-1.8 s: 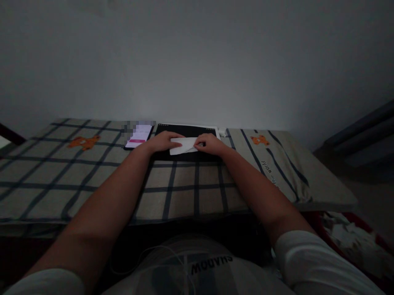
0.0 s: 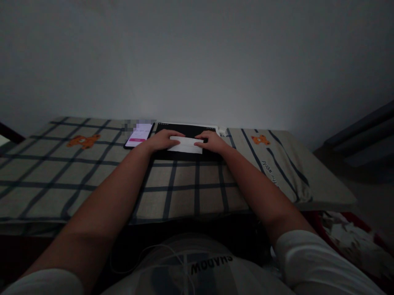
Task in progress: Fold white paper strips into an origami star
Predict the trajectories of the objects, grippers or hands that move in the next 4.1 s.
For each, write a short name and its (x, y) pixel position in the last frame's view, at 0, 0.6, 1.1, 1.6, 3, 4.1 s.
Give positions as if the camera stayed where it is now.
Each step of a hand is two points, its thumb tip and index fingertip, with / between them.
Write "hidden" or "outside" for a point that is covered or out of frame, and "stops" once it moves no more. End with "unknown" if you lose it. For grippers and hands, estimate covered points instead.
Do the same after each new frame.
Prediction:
white paper strip: (186, 145) (186, 145) (187, 148) (188, 151) (197, 139) (195, 142)
left hand: (179, 143)/(184, 137) (180, 142)/(183, 137) (185, 141)/(187, 141) (191, 140)/(190, 142) (193, 135)/(192, 136) (191, 133)/(189, 134)
right hand: (195, 144)/(194, 139) (197, 141)/(196, 141) (197, 139)/(196, 139) (194, 138)/(193, 136) (195, 131)/(196, 136) (194, 131)/(195, 136)

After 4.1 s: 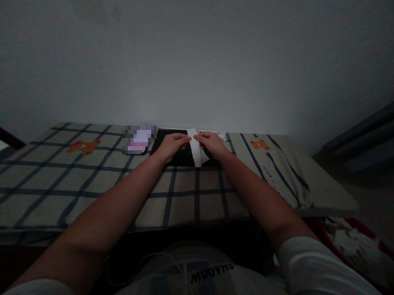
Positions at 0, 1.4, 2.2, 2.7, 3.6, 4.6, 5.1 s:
white paper strip: (196, 147) (196, 151) (195, 144) (193, 141) (194, 137) (194, 133) (194, 132)

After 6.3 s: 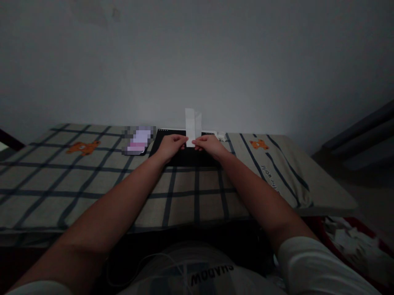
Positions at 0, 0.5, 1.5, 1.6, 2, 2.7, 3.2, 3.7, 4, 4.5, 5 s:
white paper strip: (192, 128) (189, 129) (190, 138) (192, 140) (192, 141) (191, 146) (191, 149) (190, 152) (191, 153) (192, 149) (191, 145)

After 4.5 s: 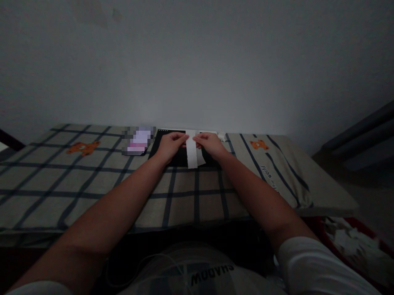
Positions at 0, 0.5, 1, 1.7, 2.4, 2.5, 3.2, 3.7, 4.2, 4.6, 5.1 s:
white paper strip: (192, 149) (191, 145) (191, 142) (194, 136) (192, 132) (193, 131) (193, 125) (186, 121) (191, 123) (188, 122) (196, 125)
right hand: (193, 138)/(194, 142) (194, 139)/(193, 141) (193, 140)/(193, 142) (194, 139)/(195, 140) (193, 141)/(194, 142) (194, 140)/(195, 142) (194, 139)/(195, 140) (193, 143)/(192, 141) (194, 138)/(195, 144) (192, 143)/(192, 144) (205, 129)/(203, 133)

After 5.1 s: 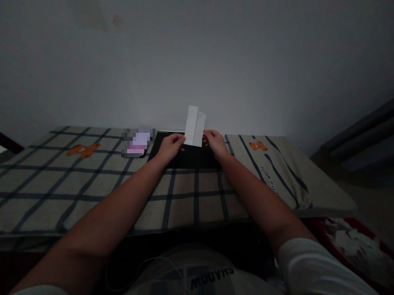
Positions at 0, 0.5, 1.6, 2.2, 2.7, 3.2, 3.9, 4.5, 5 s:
white paper strip: (195, 127) (196, 131) (185, 130) (182, 127) (179, 130) (179, 132) (189, 149) stops
left hand: (186, 138)/(187, 140) (189, 140)/(188, 133) (195, 148)/(195, 135) (187, 136)/(186, 132) (181, 131)/(179, 130) (178, 129)/(177, 133) (194, 145)/(189, 144) (190, 138)/(187, 142) (190, 139)/(185, 143)
right hand: (204, 131)/(203, 135) (201, 133)/(201, 137) (192, 142)/(185, 137) (190, 144)/(183, 137) (189, 145)/(185, 139) (189, 144)/(189, 147) (191, 138)/(193, 142) stops

